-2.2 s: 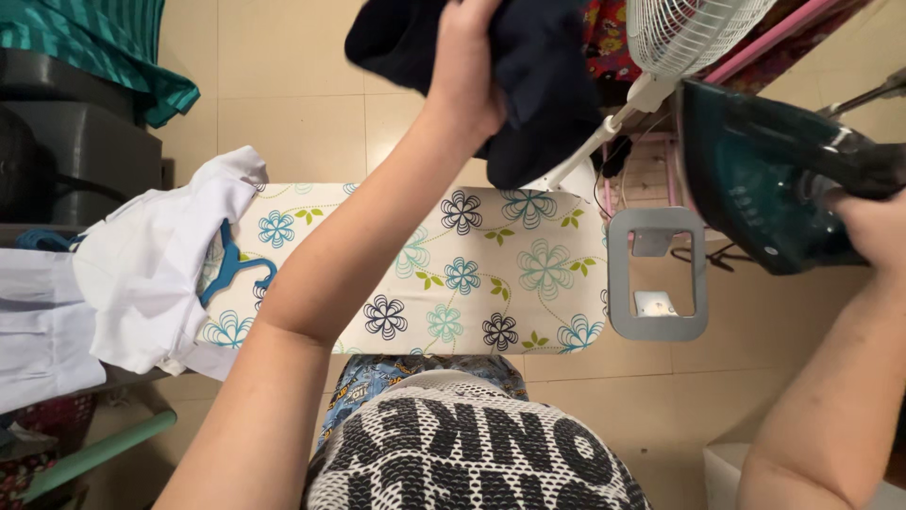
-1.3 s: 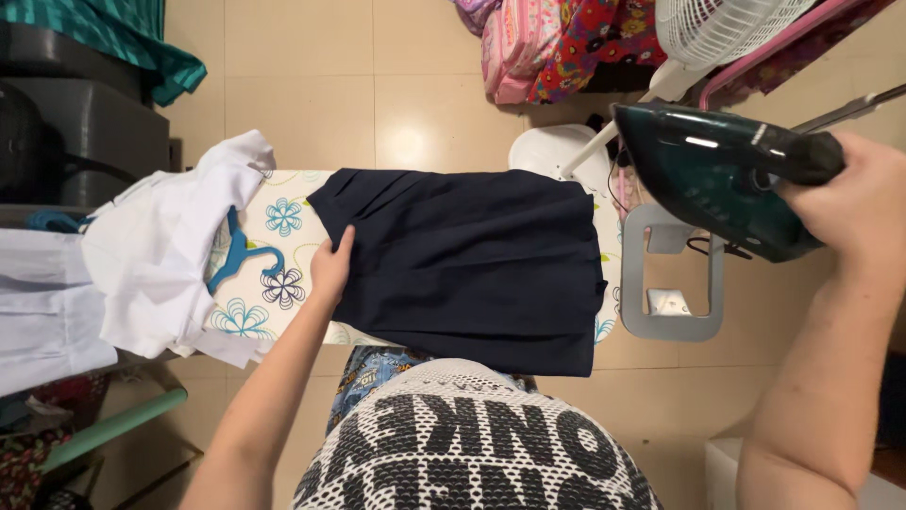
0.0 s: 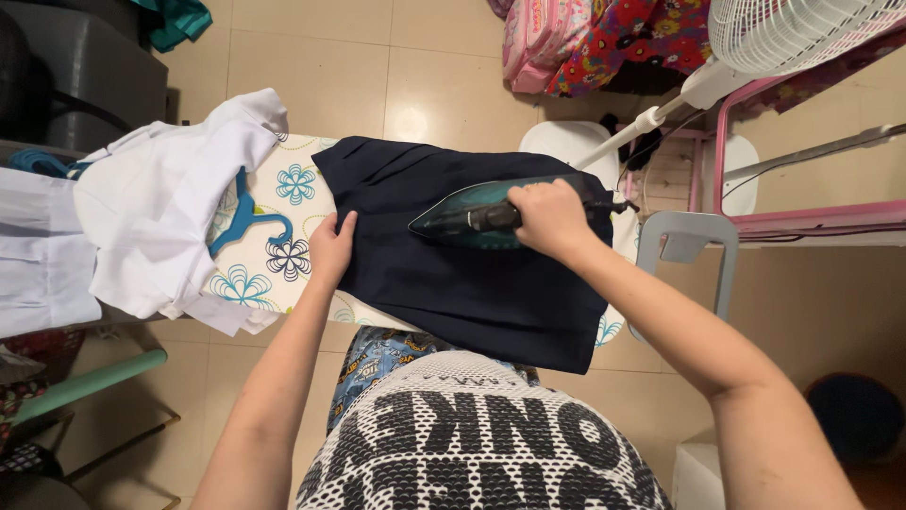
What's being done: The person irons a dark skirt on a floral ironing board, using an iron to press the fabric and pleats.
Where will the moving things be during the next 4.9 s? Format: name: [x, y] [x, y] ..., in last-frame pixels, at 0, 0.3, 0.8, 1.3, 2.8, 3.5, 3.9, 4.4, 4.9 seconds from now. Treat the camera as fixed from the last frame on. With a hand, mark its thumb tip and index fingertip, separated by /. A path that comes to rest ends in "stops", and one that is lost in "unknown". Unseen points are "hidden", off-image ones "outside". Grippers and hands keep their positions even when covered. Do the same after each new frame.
teal and black iron: [498, 215] [508, 217] [524, 215] [529, 217] [546, 216] [606, 206] [605, 182] [488, 204] [456, 208]
left hand: [352, 214]/[344, 227] [354, 215]/[344, 226] [352, 215]/[343, 228] [352, 216]/[343, 228] [351, 214]/[342, 227] [345, 213]/[335, 225] [338, 220]/[332, 226] [326, 241]/[326, 245] [331, 247]/[328, 263]
right hand: [522, 218]/[522, 209] [533, 221]/[533, 210] [551, 221]/[548, 208] [554, 219]/[554, 208] [580, 217]/[575, 205] [640, 208]/[629, 192] [632, 181]/[638, 162] [518, 204]/[517, 185] [474, 207]/[474, 196]

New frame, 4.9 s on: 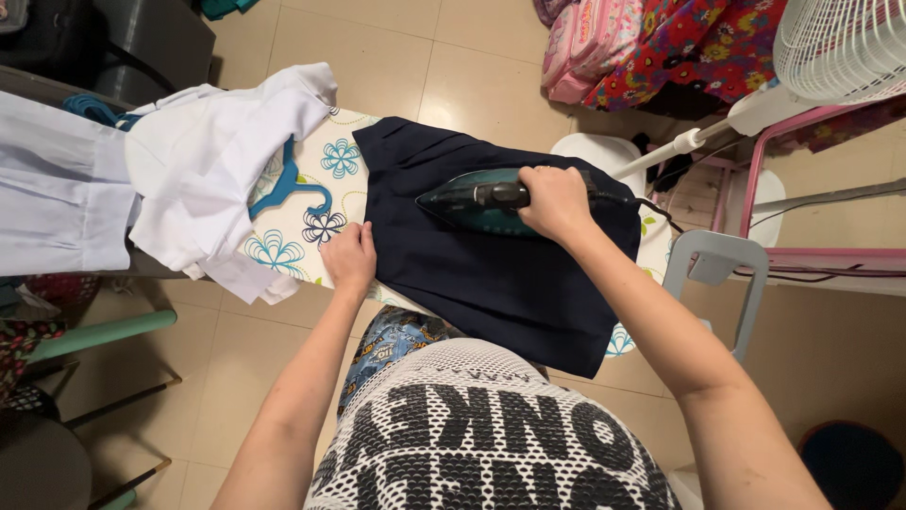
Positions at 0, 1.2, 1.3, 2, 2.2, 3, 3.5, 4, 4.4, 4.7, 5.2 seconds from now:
teal and black iron: [504, 201] [492, 210] [491, 214] [484, 214] [482, 212] [518, 216] [515, 213] [598, 221] stops
left hand: [369, 225]/[363, 242] [368, 227]/[362, 242] [368, 228]/[362, 242] [364, 233]/[361, 242] [367, 243]/[360, 250] [375, 223]/[369, 230] [379, 222]/[369, 230] [381, 221]/[371, 229] [398, 207]/[374, 217] [405, 196]/[378, 208] [381, 194]/[363, 212]
right hand: [522, 203]/[524, 191] [516, 214]/[513, 205] [515, 214]/[514, 206] [509, 215]/[506, 206] [503, 215]/[500, 207] [545, 225]/[543, 208] [543, 218]/[540, 206] [634, 232]/[629, 216] [638, 229]/[634, 215] [639, 233]/[634, 214] [630, 231]/[630, 219]

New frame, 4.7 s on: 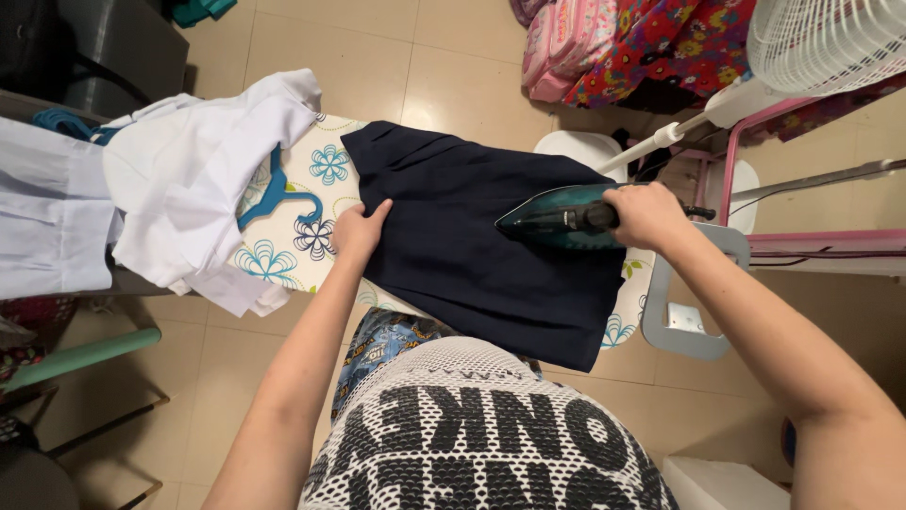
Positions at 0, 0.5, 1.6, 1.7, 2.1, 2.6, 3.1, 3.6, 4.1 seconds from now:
navy pleated skirt: [488, 242] [472, 238] [457, 230] [457, 227] [450, 232] stops
teal and black iron: [583, 217] [577, 218] [635, 200] [623, 192] [520, 225] [521, 235] [555, 250] [589, 254] [597, 235]
left hand: [388, 200]/[361, 213] [364, 199]/[346, 218] [343, 207]/[323, 218] [348, 216]/[323, 219] [357, 227]/[327, 230] [357, 225]/[325, 232] [358, 227]/[327, 231] [358, 226]/[326, 232] [321, 234]/[314, 239]
right hand: [620, 227]/[615, 208] [611, 225]/[611, 213] [685, 210]/[678, 191] [674, 207]/[668, 185] [556, 235]/[549, 216] [554, 251]/[536, 240] [592, 257]/[571, 252] [622, 254]/[608, 258] [644, 250]/[620, 237]

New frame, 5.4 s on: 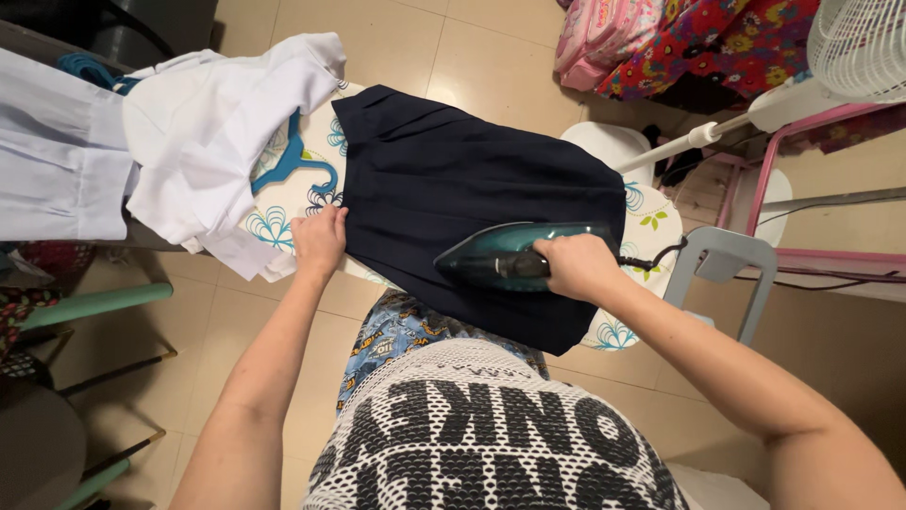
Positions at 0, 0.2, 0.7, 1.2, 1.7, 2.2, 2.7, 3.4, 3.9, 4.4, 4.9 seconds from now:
navy pleated skirt: [474, 214] [476, 214] [474, 213] [474, 213] [466, 212] [475, 229] [474, 229] [477, 219] [477, 214] [456, 220] [452, 221]
teal and black iron: [524, 256] [548, 262] [597, 268] [618, 269] [594, 204] [496, 193] [524, 200] [605, 204] [645, 195] [630, 169] [554, 158]
left hand: [345, 210]/[337, 221] [345, 209]/[337, 221] [345, 209]/[336, 221] [343, 208]/[335, 221] [345, 208]/[331, 216] [350, 214]/[337, 225] [365, 184]/[344, 199] [370, 187]/[348, 208] [366, 191]/[345, 210] [336, 221]/[316, 233] [330, 197]/[318, 209]
right hand: [556, 272]/[549, 262] [584, 278]/[566, 265] [634, 276]/[618, 275] [654, 275]/[641, 276] [654, 222]/[634, 204] [527, 200]/[520, 182] [559, 207]/[553, 193] [648, 211]/[642, 202] [697, 200]/[682, 184] [689, 178]/[673, 154] [605, 165]/[594, 142]

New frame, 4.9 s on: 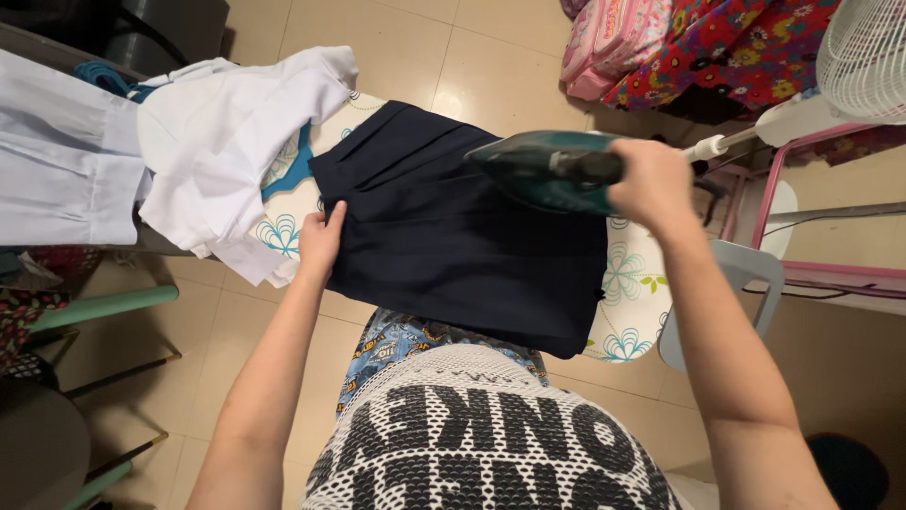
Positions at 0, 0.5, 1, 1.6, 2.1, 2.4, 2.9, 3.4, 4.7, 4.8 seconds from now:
navy pleated skirt: [463, 231] [460, 234] [464, 231] [463, 232] [456, 230] [448, 227] [445, 233] stops
teal and black iron: [569, 173] [516, 194] [565, 192] [622, 194] [656, 196] [645, 183] [492, 216] [509, 218] [500, 218] [527, 219]
left hand: [342, 205]/[330, 216] [345, 203]/[334, 211] [346, 206]/[331, 220] [345, 207]/[330, 219] [338, 207]/[325, 215] [326, 204]/[319, 215] [320, 211]/[314, 223] stops
right hand: [620, 182]/[610, 158] [552, 195]/[549, 184] [607, 190]/[604, 181] [671, 193]/[663, 178] [703, 194]/[697, 180] [697, 191]/[690, 171] [533, 216]/[527, 200] [544, 220]/[537, 207] [535, 216]/[527, 206] [564, 217]/[555, 206]

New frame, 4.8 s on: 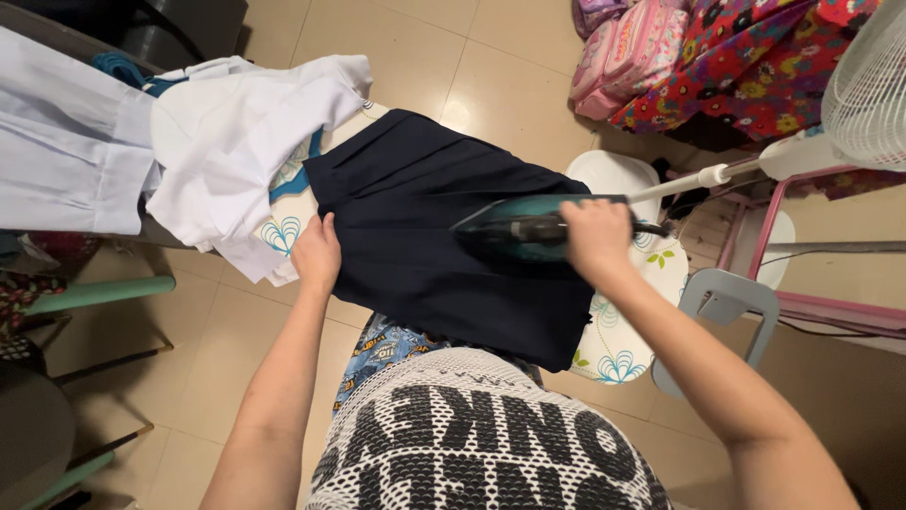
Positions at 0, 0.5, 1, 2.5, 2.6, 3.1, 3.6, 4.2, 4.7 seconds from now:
navy pleated skirt: [452, 241] [451, 237] [458, 236] [414, 231] stops
teal and black iron: [539, 231] [524, 219] [568, 207] [476, 239] [476, 239] [506, 224] [507, 232] [520, 227] [580, 213]
left hand: [329, 214]/[324, 229] [327, 214]/[324, 230] [329, 217]/[327, 233] [287, 214]/[281, 230] stops
right hand: [576, 230]/[568, 219] [563, 226]/[556, 213] [612, 205]/[609, 196] [514, 244]/[511, 225] [508, 245]/[503, 228] [536, 232]/[535, 217] [540, 233]/[536, 222] [555, 230]/[552, 219] [616, 217]/[620, 204]

